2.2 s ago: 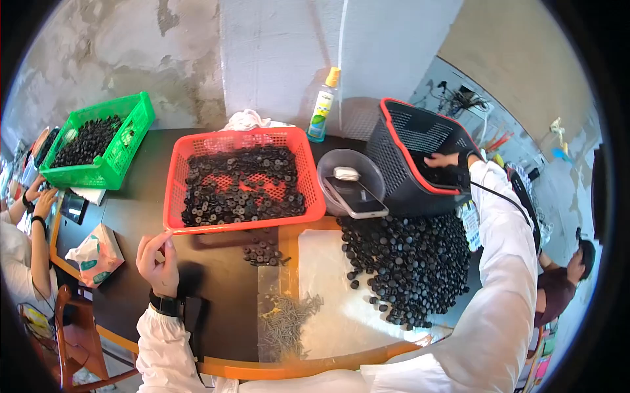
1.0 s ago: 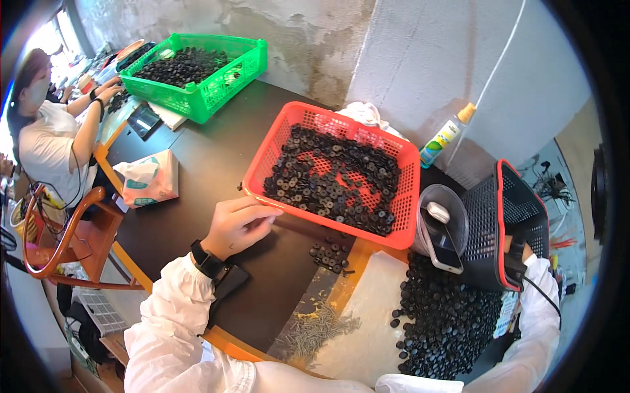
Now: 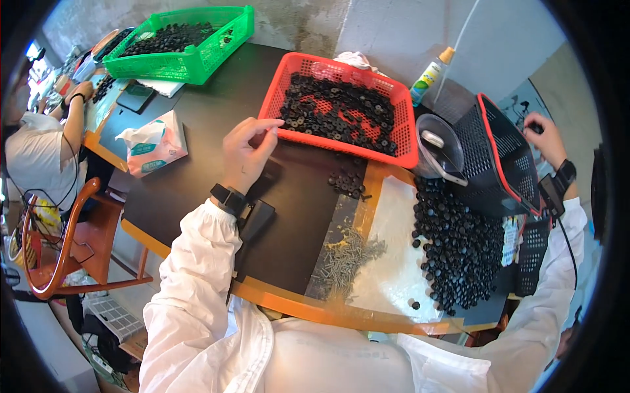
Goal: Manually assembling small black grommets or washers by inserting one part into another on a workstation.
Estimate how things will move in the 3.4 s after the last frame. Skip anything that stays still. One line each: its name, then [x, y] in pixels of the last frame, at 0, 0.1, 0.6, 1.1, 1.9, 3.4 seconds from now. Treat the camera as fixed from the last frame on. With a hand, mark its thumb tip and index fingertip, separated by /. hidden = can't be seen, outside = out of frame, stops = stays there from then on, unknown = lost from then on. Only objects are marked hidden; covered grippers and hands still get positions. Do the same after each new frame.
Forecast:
handful of black plastic parts: [535, 128] [546, 119] [338, 178] [324, 185] [333, 185] [316, 190]
left hand: [274, 128]/[279, 122] [273, 129]/[278, 121] [279, 131]/[284, 123] [276, 128]/[281, 118] [322, 197]/[337, 174] [307, 228]/[325, 181]
right hand: [527, 132]/[528, 127] [537, 122]/[537, 115] [332, 188]/[330, 176] [322, 193]/[309, 163] [375, 192]/[375, 181] [346, 192]/[354, 169]

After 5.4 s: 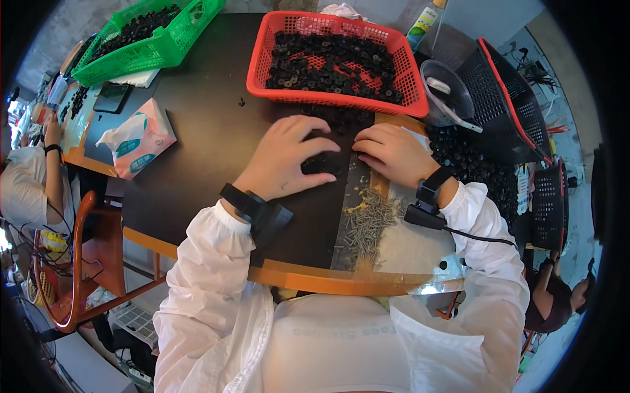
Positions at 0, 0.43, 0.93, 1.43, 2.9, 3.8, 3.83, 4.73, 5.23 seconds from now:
handful of black plastic parts: [323, 159] [321, 147] [313, 141] [313, 129] [313, 129] [313, 129] [313, 129] hidden hidden
handful of black plastic parts: hidden hidden hidden hidden hidden [518, 119] [517, 115] [290, 131] [294, 129]
left hand: [327, 174]/[334, 149] [326, 157]/[330, 136] [323, 165]/[290, 101] [327, 150]/[294, 103] [315, 159]/[289, 107] [314, 138]/[294, 109] [310, 135]/[292, 111] [226, 102]/[234, 95] [256, 115]/[272, 107]
right hand: [363, 159]/[357, 148] [351, 153]/[338, 133] [354, 163]/[346, 126] [525, 101]/[526, 83] [496, 132]/[491, 119] [516, 127]/[516, 120] [515, 126]/[515, 119] [287, 145]/[283, 131] [290, 147]/[282, 117]

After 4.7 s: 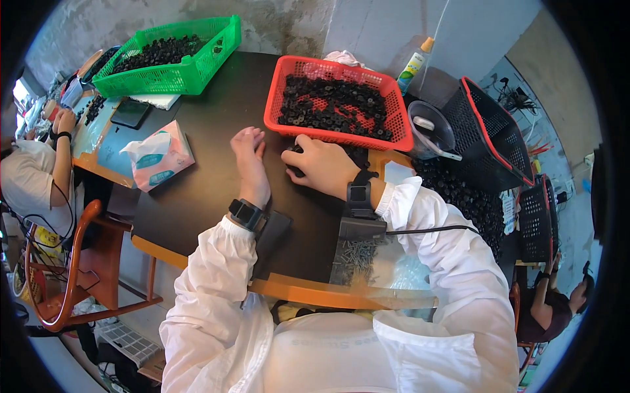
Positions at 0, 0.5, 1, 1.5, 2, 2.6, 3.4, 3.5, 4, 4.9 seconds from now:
handful of black plastic parts: [295, 162] [299, 161] [298, 166] [310, 166] [310, 166] [310, 166] [310, 166] [310, 166] [310, 166] hidden
handful of black plastic parts: hidden hidden hidden hidden hidden hidden [497, 130] [493, 122] [447, 72] [291, 163]
left hand: [243, 132]/[248, 127] [267, 146]/[280, 141] [273, 147]/[273, 136] [275, 152]/[274, 138] [283, 164]/[276, 144] [285, 157]/[284, 144] [268, 141]/[276, 135] [266, 143]/[273, 135] [273, 145]/[275, 137] [275, 145]/[274, 132]
right hand: [293, 174]/[291, 161] [295, 176]/[290, 150] [299, 187]/[283, 159] [489, 116]/[489, 104] [477, 144]/[477, 129] [466, 129]/[464, 119] [490, 136]/[489, 125] [486, 131]/[487, 119] [427, 85]/[423, 64] [291, 180]/[285, 155]

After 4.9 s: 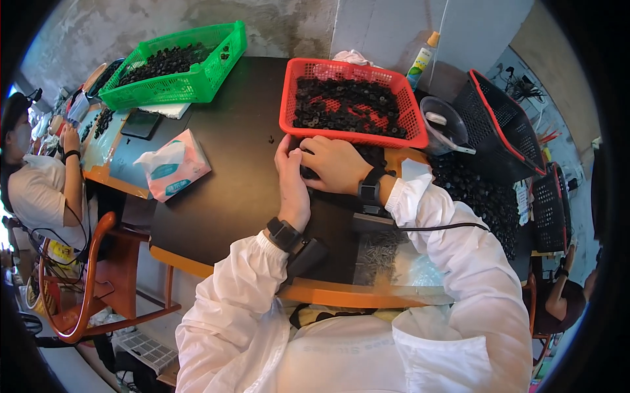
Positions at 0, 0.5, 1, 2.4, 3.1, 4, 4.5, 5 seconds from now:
handful of black plastic parts: [309, 167] [306, 172] [308, 183] [326, 176] stops
left hand: [290, 150]/[287, 136] [285, 151]/[283, 133] [291, 183]/[259, 137] [342, 210]/[348, 203] [307, 140]/[279, 112] stops
right hand: [307, 183]/[300, 159] [304, 189]/[291, 158] [315, 186]/[291, 164] [329, 139]/[313, 110] [292, 136]/[289, 99] [363, 143]/[359, 133] [370, 136]/[364, 116] [365, 134]/[361, 121]

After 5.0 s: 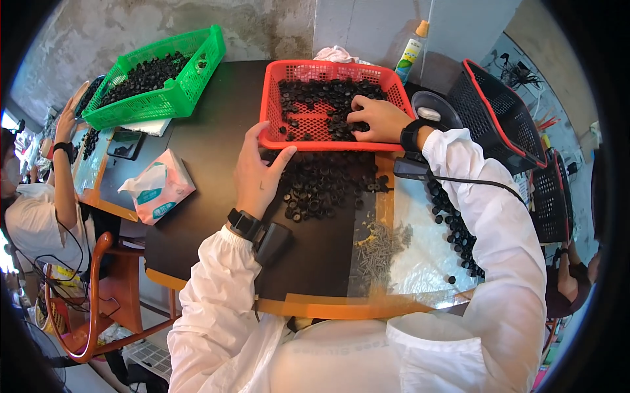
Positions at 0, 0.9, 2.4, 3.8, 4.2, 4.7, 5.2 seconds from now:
handful of black plastic washers: [358, 124] [360, 110] [370, 179] [368, 174] stops
handful of black plastic washers: hidden hidden hidden [365, 104] [359, 103] [361, 99] [381, 80]
left hand: [291, 148]/[265, 124] [294, 145]/[268, 122] [292, 146]/[283, 132] stops
right hand: [354, 137]/[350, 122] [357, 119]/[360, 110] [370, 189]/[360, 161] [361, 119]/[354, 92] [350, 114]/[346, 91] [353, 110]/[352, 96] [369, 92]/[368, 81]

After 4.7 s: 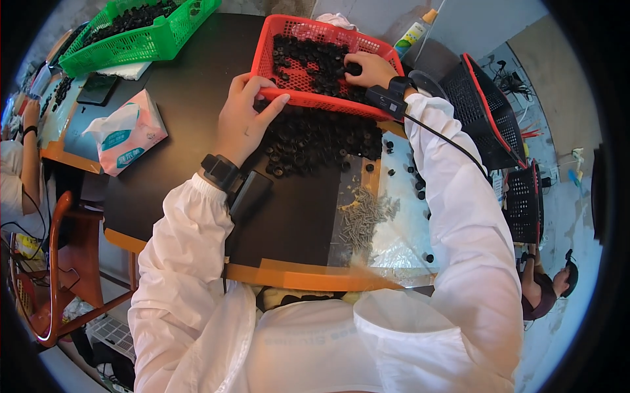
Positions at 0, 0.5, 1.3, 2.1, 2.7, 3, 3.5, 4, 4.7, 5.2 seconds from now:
red plastic basket: [327, 67] [332, 67] [331, 71] [336, 80] stops
handful of black plastic washers: [353, 68] [382, 50] [343, 140] [342, 149] [359, 144] stops
small black grommet: [391, 172] [391, 172] [391, 172] [391, 172] [391, 172] [391, 172] [391, 172] [393, 173] [372, 196] [376, 192]
left hand: [283, 97]/[272, 88] [285, 96]/[274, 87] [278, 93]/[260, 75] [295, 110]/[263, 94] [295, 179]/[310, 176] [316, 147]/[339, 147] [299, 138]/[314, 141] [337, 186]/[351, 181] [342, 198]/[350, 190] [346, 203]/[353, 194]
right hand: [344, 77]/[345, 63] [370, 58]/[370, 48] [341, 146]/[345, 130] [352, 169]/[344, 127] [439, 257]/[441, 245] [420, 263]/[425, 251] [461, 190]/[462, 177] [392, 180]/[394, 172] [371, 206]/[375, 191] [374, 202]/[375, 187]

